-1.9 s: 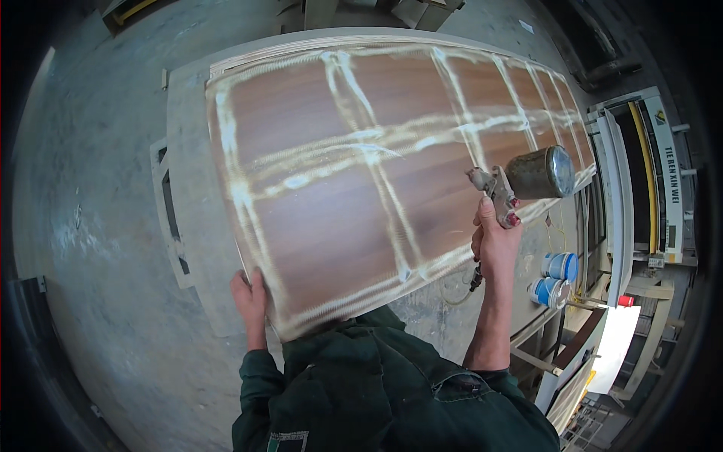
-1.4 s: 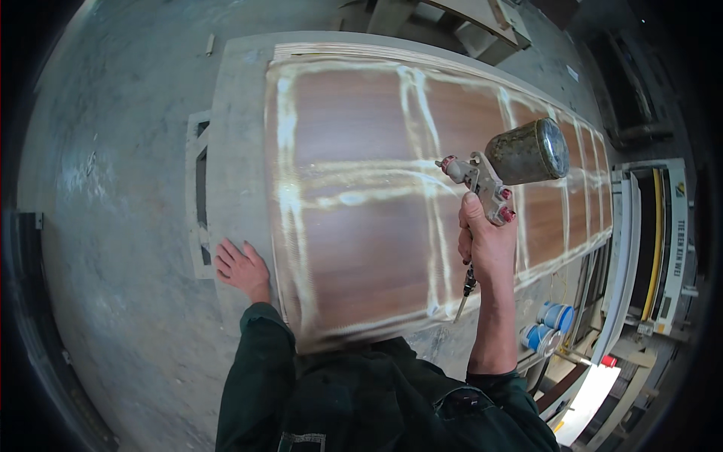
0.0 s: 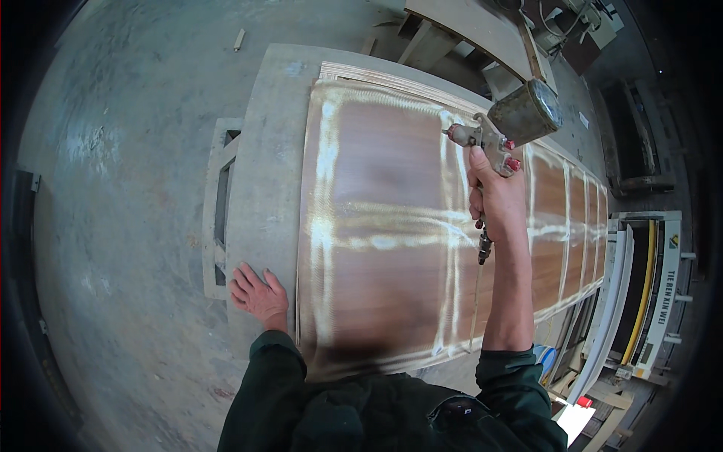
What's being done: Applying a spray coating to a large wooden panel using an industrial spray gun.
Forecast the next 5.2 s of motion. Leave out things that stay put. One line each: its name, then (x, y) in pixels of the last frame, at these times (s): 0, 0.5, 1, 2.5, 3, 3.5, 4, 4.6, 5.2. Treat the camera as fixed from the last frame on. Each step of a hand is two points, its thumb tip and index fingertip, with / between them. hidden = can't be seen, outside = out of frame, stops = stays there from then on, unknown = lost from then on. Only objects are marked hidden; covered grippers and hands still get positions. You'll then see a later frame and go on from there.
metal spray gun with paint cup: (497, 136) (467, 97) (516, 117) (506, 303) (503, 368) (505, 363) (516, 331) (532, 121) (451, 80)
left hand: (266, 273)/(242, 265) (267, 279)/(243, 272) (268, 278)/(243, 269) (468, 366)/(493, 357) (483, 417)/(479, 416) (490, 412)/(490, 410) (482, 381)/(500, 370) (265, 256)/(240, 246) (266, 259)/(240, 248)
right hand: (474, 146)/(477, 176) (438, 110)/(444, 141) (493, 123)/(497, 153) (470, 340)/(463, 328) (456, 387)/(466, 370) (459, 380)/(470, 363) (475, 355)/(475, 348) (510, 126)/(511, 146) (432, 88)/(440, 116)

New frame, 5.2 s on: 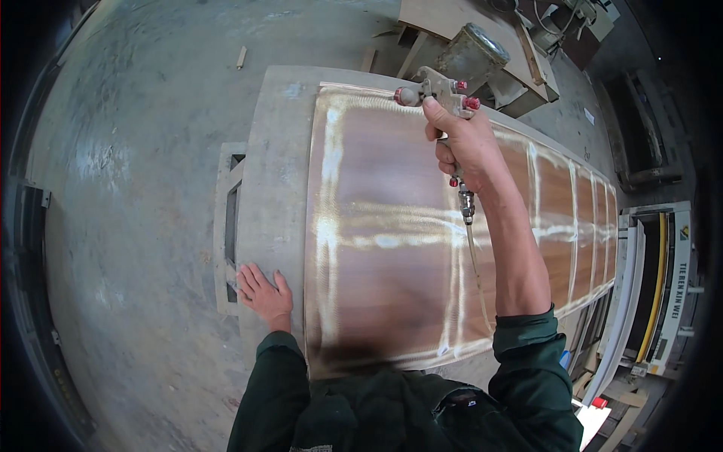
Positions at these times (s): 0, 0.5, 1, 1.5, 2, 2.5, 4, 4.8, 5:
metal spray gun with paint cup: (446, 90) (501, 111) (543, 136) (551, 145) (490, 109) (442, 91) (478, 345) (444, 284) (478, 280)
left hand: (276, 274)/(250, 264) (274, 274)/(249, 263) (270, 275)/(245, 264) (269, 274)/(244, 264) (272, 275)/(247, 265) (274, 274)/(249, 265) (278, 307)/(261, 293) stops
right hand: (428, 100)/(437, 128) (482, 118)/(489, 142) (525, 140)/(529, 162) (533, 150)/(537, 170) (472, 119)/(479, 140) (422, 103)/(432, 126) (446, 364)/(442, 367) (412, 311)/(417, 312) (443, 296)/(442, 302)

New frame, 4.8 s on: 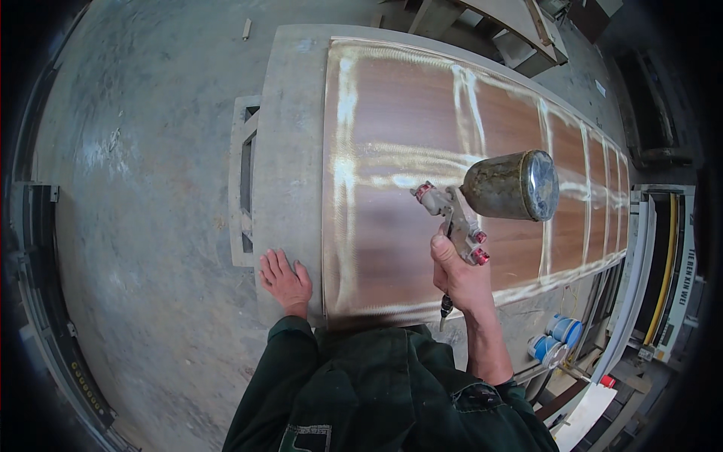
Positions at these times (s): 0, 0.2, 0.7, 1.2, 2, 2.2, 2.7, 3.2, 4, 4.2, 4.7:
metal spray gun with paint cup: (468, 208) (501, 206) (528, 254) (524, 294) (454, 345) (473, 344) (462, 351) (484, 346) (473, 236) (474, 214) (535, 281)
left hand: (297, 264)/(279, 250) (296, 265)/(277, 251) (292, 264)/(275, 251) (293, 262)/(275, 248) (256, 302)/(250, 295) (250, 321)/(248, 320) (275, 355)/(278, 357) (334, 390)/(335, 387) (305, 352)/(309, 353) (304, 354)/(308, 356) (295, 345)/(296, 348)
right hand: (437, 235)/(441, 241) (467, 222)/(465, 231) (499, 266)/(494, 279) (492, 303)/(490, 311) (427, 374)/(432, 366) (437, 365)/(441, 361) (440, 383)/(446, 371) (467, 377)/(465, 351) (449, 277)/(460, 272) (445, 262)/(457, 253) (510, 292)/(506, 303)

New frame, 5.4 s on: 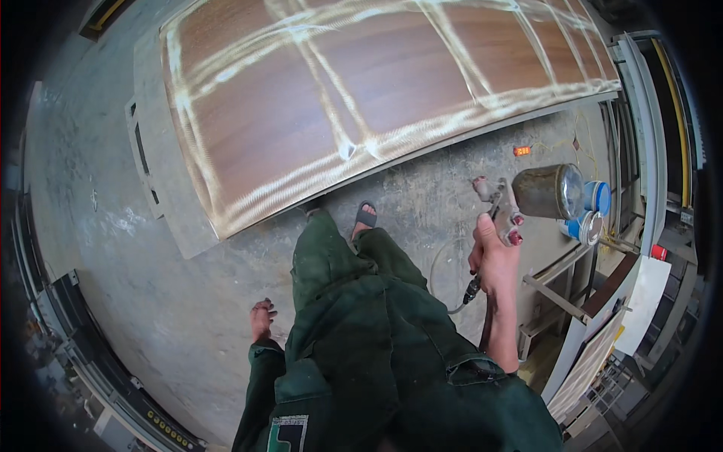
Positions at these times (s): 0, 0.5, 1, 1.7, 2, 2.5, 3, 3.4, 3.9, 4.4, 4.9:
metal spray gun with paint cup: (513, 203) (379, 264) (355, 279) (378, 270) (327, 280) (402, 295) (433, 302) (409, 291) (415, 295) (467, 319) (471, 281)
left hand: (266, 301)/(270, 299) (243, 300)/(248, 298) (237, 304)/(243, 303) (232, 290)/(238, 287) (228, 292)/(234, 288) (236, 205)/(231, 184) (235, 208)/(240, 192) (202, 230)/(190, 218) (210, 252)/(202, 244) (318, 169)/(324, 139) (306, 207)/(314, 182)
right hand: (480, 215)/(478, 234) (351, 308)/(357, 287) (322, 310)/(340, 304) (337, 284)/(353, 290) (296, 309)/(316, 302) (357, 305)/(376, 303) (384, 311)/(393, 307) (365, 311)/(378, 306) (369, 311)/(379, 312) (421, 321)/(425, 317) (430, 295)/(433, 294)

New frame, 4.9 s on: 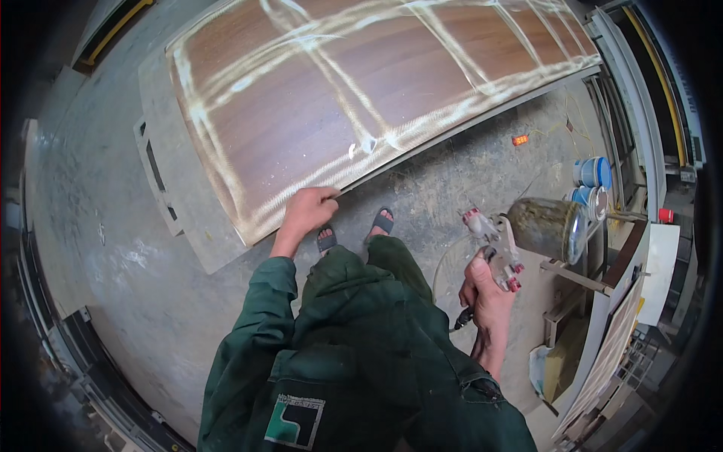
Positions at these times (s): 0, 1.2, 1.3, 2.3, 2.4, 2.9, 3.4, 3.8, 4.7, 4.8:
metal spray gun with paint cup: (511, 240) (422, 225) (438, 224) (385, 227) (363, 227) (374, 119) (365, 61) (448, 64) (431, 138) (375, 144)
left hand: (334, 205)/(337, 181) (261, 305)/(263, 305) (259, 308)/(263, 308) (235, 288)/(239, 287) (218, 275)/(221, 274) (213, 195)/(200, 183) (202, 203)/(191, 201) (226, 164)/(216, 161) (238, 171)/(220, 156) (265, 171)/(246, 151)
right hand: (476, 259)/(476, 262) (385, 255)/(395, 257) (396, 251)/(405, 257) (340, 260)/(359, 260) (326, 264)/(346, 263) (339, 158)/(358, 177) (338, 91)/(355, 109) (410, 85)/(418, 112) (393, 167)/(402, 186) (343, 180)/(359, 197)

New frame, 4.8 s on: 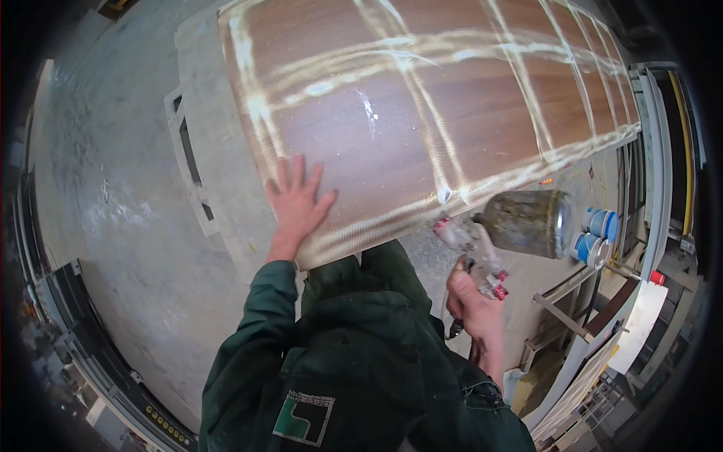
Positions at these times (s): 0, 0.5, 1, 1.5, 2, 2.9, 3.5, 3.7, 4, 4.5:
metal spray gun with paint cup: (486, 240) (536, 267) (476, 288) (591, 242) (603, 172) (611, 186) (594, 203) (589, 201) (587, 202) (589, 230)
left hand: (331, 195)/(310, 166) (339, 207)/(326, 178) (236, 226)/(218, 218) (251, 253)/(238, 249) (340, 297)/(336, 301) (388, 274)/(384, 277) (596, 257)/(597, 247) (588, 253)/(592, 245) (593, 249)/(596, 244) (588, 282)/(594, 267)
right hand: (456, 271)/(457, 278) (502, 276)/(494, 291) (438, 313)/(442, 305) (565, 243)/(556, 260) (588, 185)/(583, 193) (595, 201)/(592, 208) (563, 231)/(567, 212) (558, 232)/(570, 213) (556, 229)/(565, 211) (562, 261)/(568, 247)

